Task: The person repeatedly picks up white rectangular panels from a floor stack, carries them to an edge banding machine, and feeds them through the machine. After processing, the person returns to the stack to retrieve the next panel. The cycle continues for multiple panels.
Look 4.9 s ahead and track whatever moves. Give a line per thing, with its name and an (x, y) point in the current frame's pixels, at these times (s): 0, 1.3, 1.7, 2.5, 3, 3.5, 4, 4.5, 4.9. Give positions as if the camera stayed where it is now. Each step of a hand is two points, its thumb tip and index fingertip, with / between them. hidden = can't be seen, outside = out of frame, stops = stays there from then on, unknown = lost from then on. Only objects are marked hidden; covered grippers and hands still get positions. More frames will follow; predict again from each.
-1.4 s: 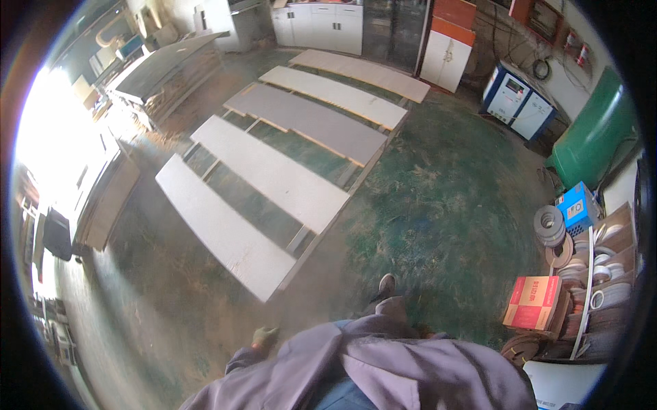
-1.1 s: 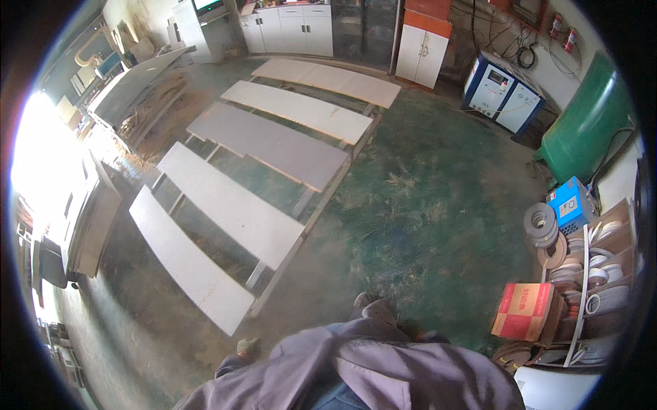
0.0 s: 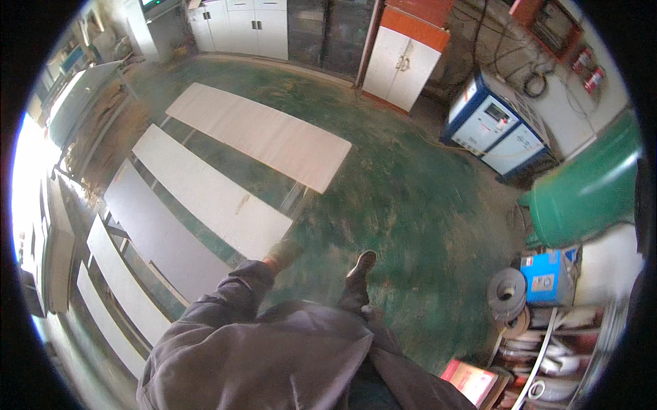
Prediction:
metal-frame cart topped with five boards: (156, 232) (149, 242) (147, 247) (147, 232) (149, 250) (136, 267) (119, 292) (107, 316) (100, 338)
left hand: (298, 255)/(297, 250) (327, 214)/(316, 222) (332, 196)/(334, 203) (327, 167)/(327, 168) (326, 164)/(316, 176) (311, 195)/(307, 205) (274, 223)/(273, 230) (227, 257)/(237, 259) (197, 298)/(210, 294)
right hand: (362, 305)/(363, 303) (388, 126)/(389, 129) (348, 95)/(349, 97) (238, 109)/(237, 109) (210, 114)/(215, 118) (197, 133)/(206, 132) (165, 156)/(174, 157) (137, 185)/(148, 184) (115, 216)/(125, 212)

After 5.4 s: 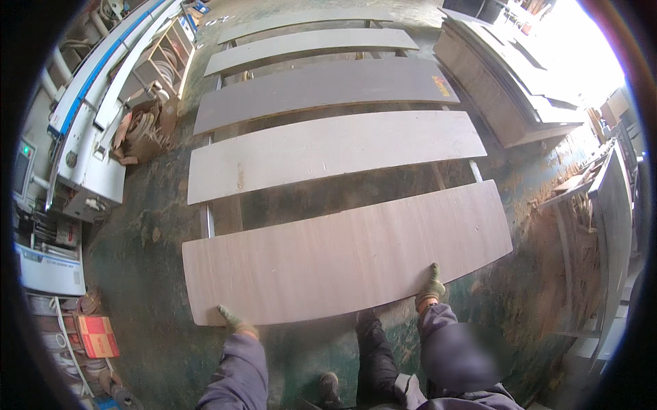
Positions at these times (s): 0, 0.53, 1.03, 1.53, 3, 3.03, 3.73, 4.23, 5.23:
metal-frame cart topped with five boards: (326, 84) (328, 33) (332, 8) outside outside outside outside outside outside
left hand: (221, 306)/(228, 306) (233, 202)/(240, 206) (248, 120)/(252, 137) (249, 71)/(250, 81) (269, 18)/(271, 26) (270, 18)/(271, 25) (276, 19)/(273, 17) (280, 6)/(276, 8) outside
right hand: (435, 263)/(427, 276) (428, 157)/(423, 176) (412, 90)/(409, 104) (389, 58)/(389, 70) (361, 6)/(363, 13) (361, 7)/(363, 14) outside outside outside

